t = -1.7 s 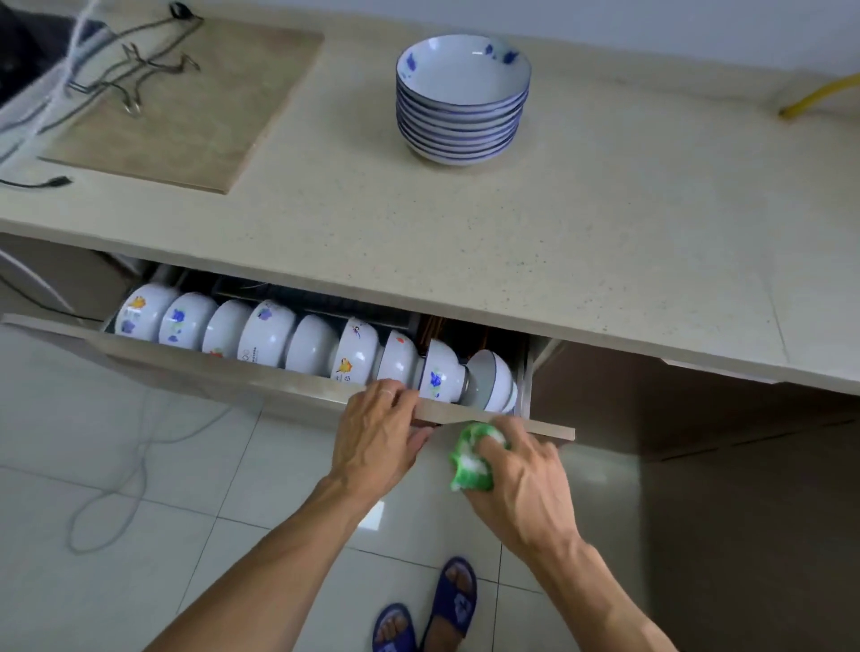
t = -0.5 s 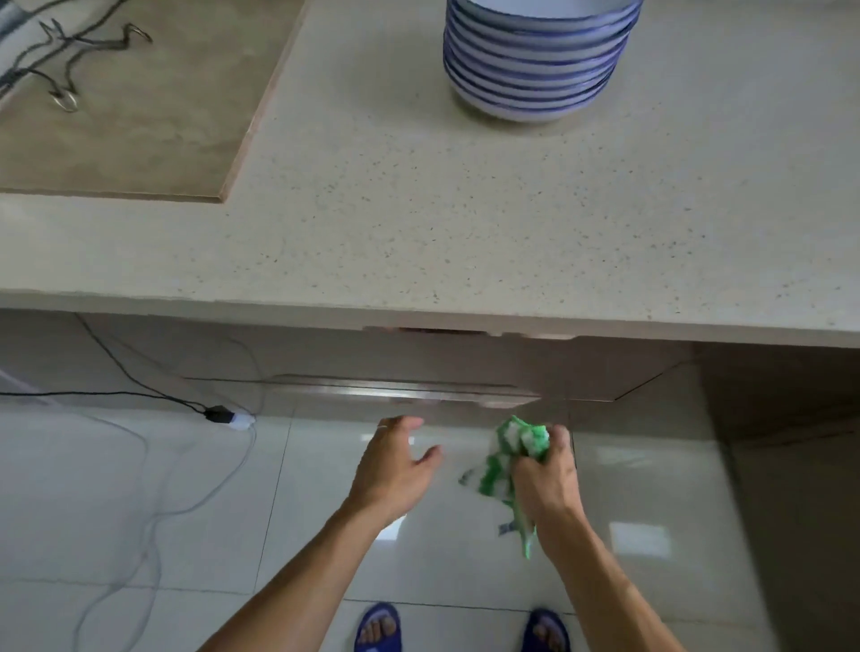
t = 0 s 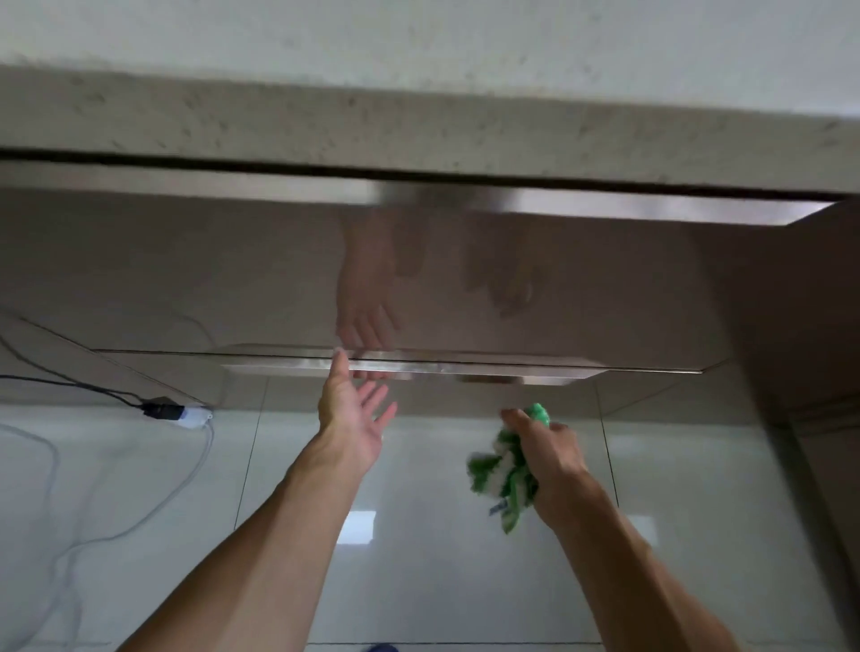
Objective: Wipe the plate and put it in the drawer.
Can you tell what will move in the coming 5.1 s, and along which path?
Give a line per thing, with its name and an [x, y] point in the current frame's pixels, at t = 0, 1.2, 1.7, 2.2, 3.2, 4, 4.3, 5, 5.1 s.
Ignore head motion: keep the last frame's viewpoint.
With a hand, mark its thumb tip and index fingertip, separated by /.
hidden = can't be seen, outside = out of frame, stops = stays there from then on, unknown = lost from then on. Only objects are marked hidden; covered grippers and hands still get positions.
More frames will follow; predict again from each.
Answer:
green and white dishcloth: [503, 470] [520, 553] outside outside outside outside outside hidden hidden
brown drawer with blue tray and crockery: [403, 387] [399, 460] [411, 523] outside stops
left hand: [348, 350]/[361, 370] [400, 521]/[403, 475] [399, 631]/[398, 606] outside outside outside outside unknown
right hand: [495, 418]/[503, 436] [515, 556]/[522, 537] outside/[521, 640] outside outside outside outside unknown

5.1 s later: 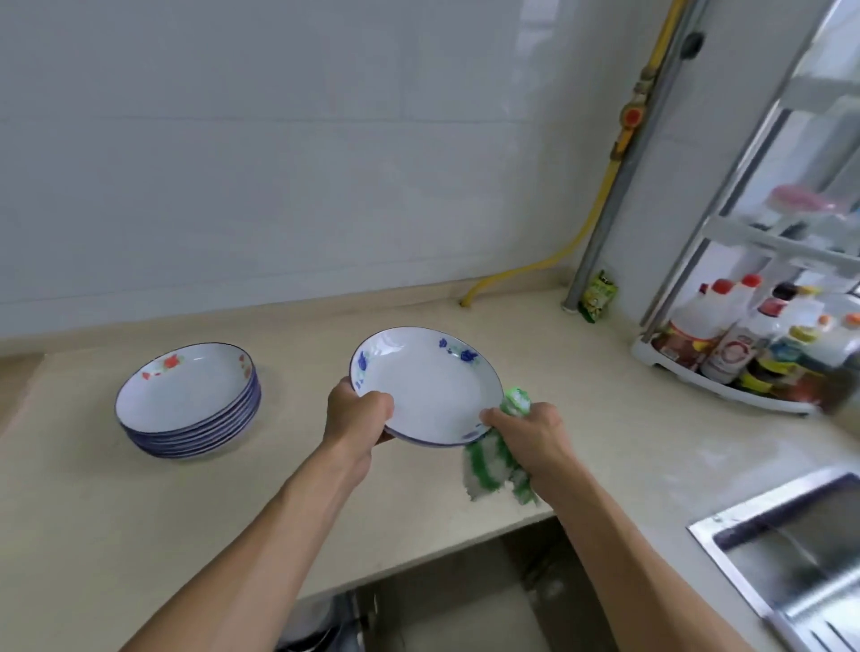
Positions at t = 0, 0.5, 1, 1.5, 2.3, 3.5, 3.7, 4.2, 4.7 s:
green and white dishcloth: [492, 457] [805, 576] outside outside outside outside outside outside outside
white plate with blue flowers: [426, 386] [716, 474] [855, 527] outside outside outside outside outside outside
left hand: [385, 412]/[392, 377] [673, 493]/[666, 456] [818, 510]/[812, 471] [831, 506]/[837, 491] [846, 453]/[839, 454] outside outside outside/[847, 425] outside/[842, 408]
right hand: [482, 418]/[497, 432] [790, 510]/[806, 545] outside outside [850, 480]/[807, 451] outside outside/[852, 482] outside outside/[859, 513]

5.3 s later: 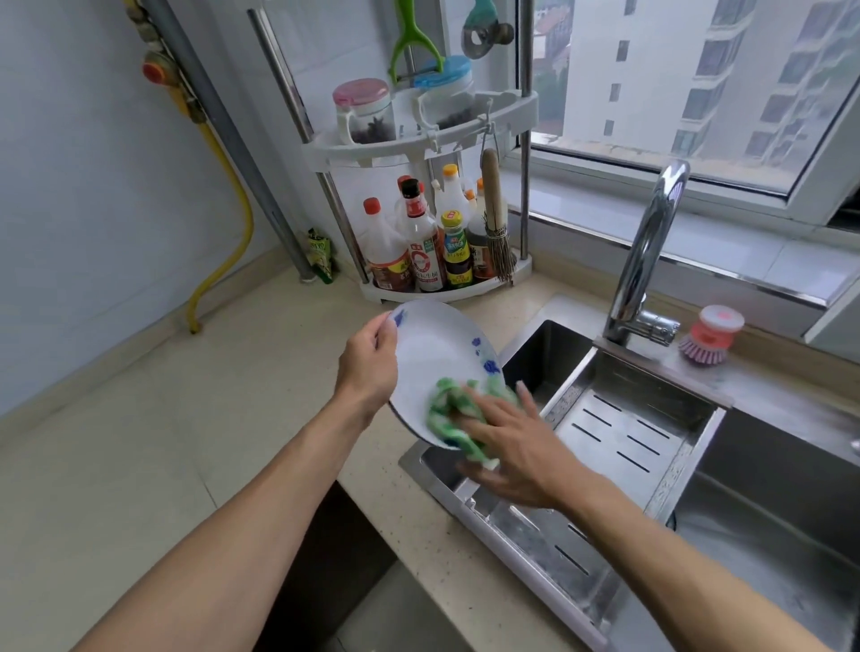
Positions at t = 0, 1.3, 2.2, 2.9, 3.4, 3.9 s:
green and white dishcloth: [458, 413] [432, 403] [427, 389] [455, 415] [469, 404] [484, 397]
white plate with blue flowers: [442, 372] [431, 364] [465, 393] [438, 376] [438, 376] [451, 380]
left hand: [386, 314]/[408, 312] [380, 339]/[376, 303] [403, 348]/[423, 336] [378, 339]/[392, 323] [379, 340]/[394, 329] [446, 391]/[424, 365]
right hand: [457, 464]/[442, 418] [444, 426]/[415, 399] [427, 408]/[407, 370] [460, 437]/[445, 417] [467, 458]/[456, 412] [493, 417]/[492, 405]

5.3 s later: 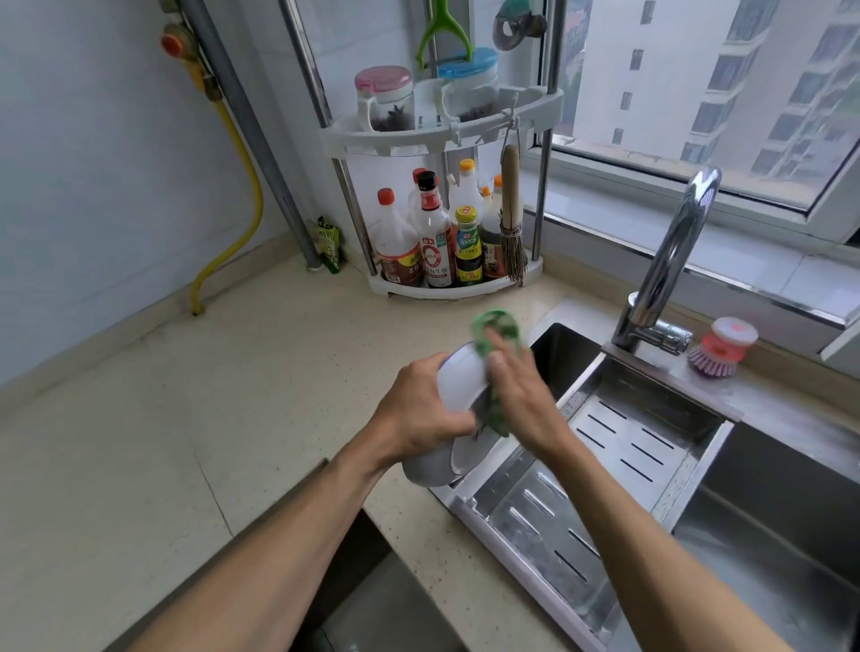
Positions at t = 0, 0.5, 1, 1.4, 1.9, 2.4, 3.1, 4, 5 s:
green and white dishcloth: [494, 343] [532, 409] [493, 320] [460, 327] [513, 389] [483, 328] [495, 330] [511, 377] [527, 401]
white plate with blue flowers: [454, 414] [475, 390] [461, 413] [450, 416] [459, 387] [456, 422] [451, 406] [455, 411] [461, 427]
left hand: [476, 418]/[473, 376] [478, 397]/[476, 343] [475, 396]/[471, 360] [478, 399]/[467, 360] [478, 392]/[468, 344] [474, 411]/[466, 368] [475, 404]/[456, 359] [470, 416]/[473, 371] [466, 408]/[467, 377]
right hand: [494, 349]/[474, 325] [532, 347]/[509, 370] [483, 342]/[473, 323] [463, 352]/[445, 320] [516, 327]/[484, 350] [477, 341]/[460, 336] [480, 345]/[477, 314] [509, 328]/[478, 344] [506, 336]/[489, 371]

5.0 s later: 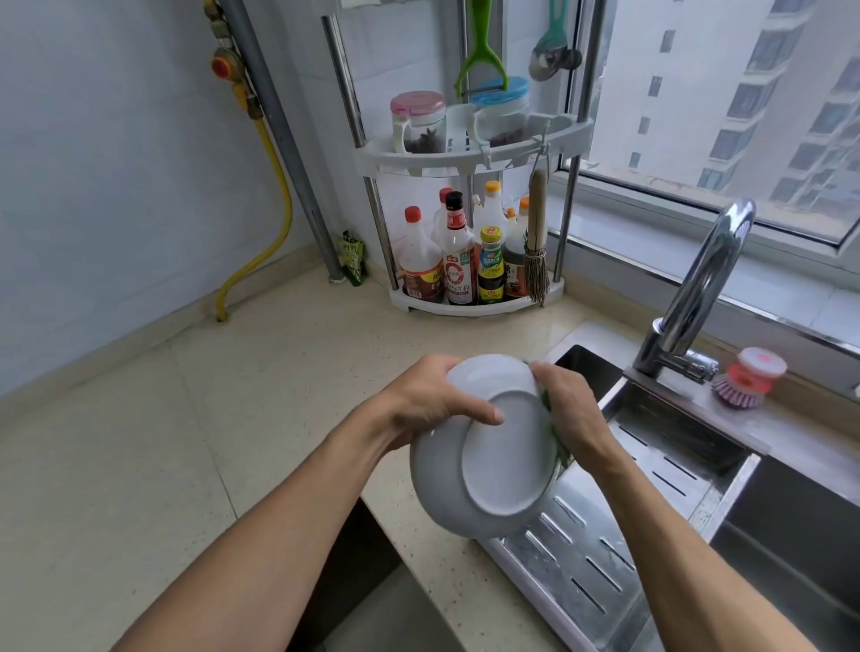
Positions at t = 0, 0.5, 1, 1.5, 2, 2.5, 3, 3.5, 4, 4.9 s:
green and white dishcloth: [552, 423] [511, 331] [498, 328] [485, 343] [518, 361] [485, 348] [466, 374] [304, 578] outside outside
white plate with blue flowers: [485, 446] [474, 415] [469, 417] [469, 437] [469, 408] [443, 384] [397, 406] [215, 549] outside outside
left hand: [492, 428]/[493, 396] [492, 414]/[480, 372] [493, 417]/[488, 368] [488, 428]/[493, 390] [473, 391]/[456, 355] [455, 366]/[428, 343] [396, 390]/[369, 364] [186, 561]/[144, 538] outside outside
right hand: [532, 357]/[514, 391] [500, 341]/[490, 315] [506, 334]/[477, 331] [489, 350]/[480, 372] [516, 347]/[497, 338] [467, 373]/[463, 333] [450, 384]/[439, 371] [304, 527]/[283, 542] outside outside

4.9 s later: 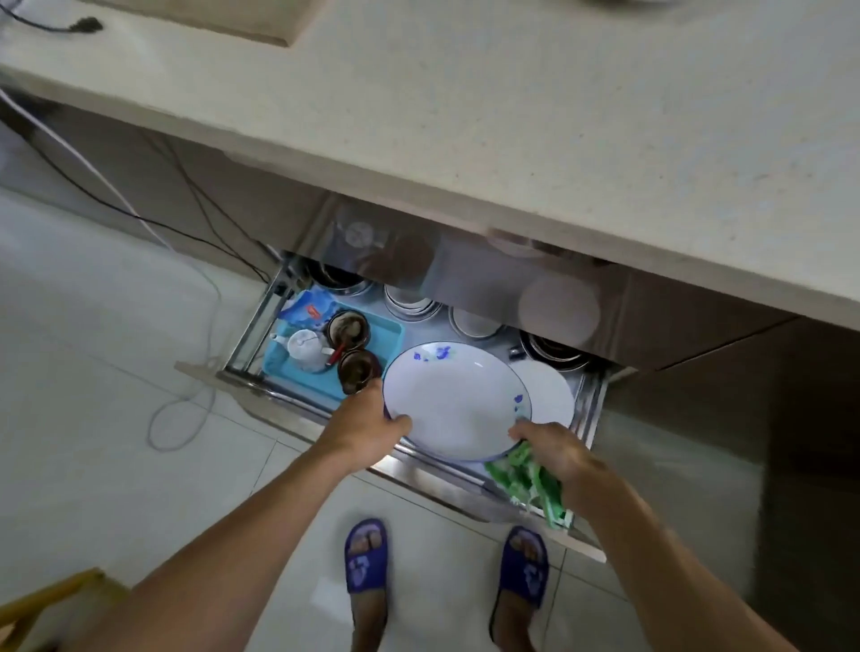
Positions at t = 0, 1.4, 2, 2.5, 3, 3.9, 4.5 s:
green and white dishcloth: [525, 480] [470, 460] [469, 465] [474, 419] [597, 358] outside outside
white plate with blue flowers: [457, 401] [442, 396] [438, 396] [428, 405] [428, 405] hidden hidden
left hand: [407, 419]/[393, 395] [410, 406]/[399, 386] [412, 409]/[402, 394] [404, 404]/[403, 372] [440, 330]/[428, 275] outside outside
right hand: [501, 430]/[510, 446] [468, 423]/[475, 433] [464, 431]/[470, 434] [465, 418]/[478, 425] [573, 340]/[573, 366] outside outside

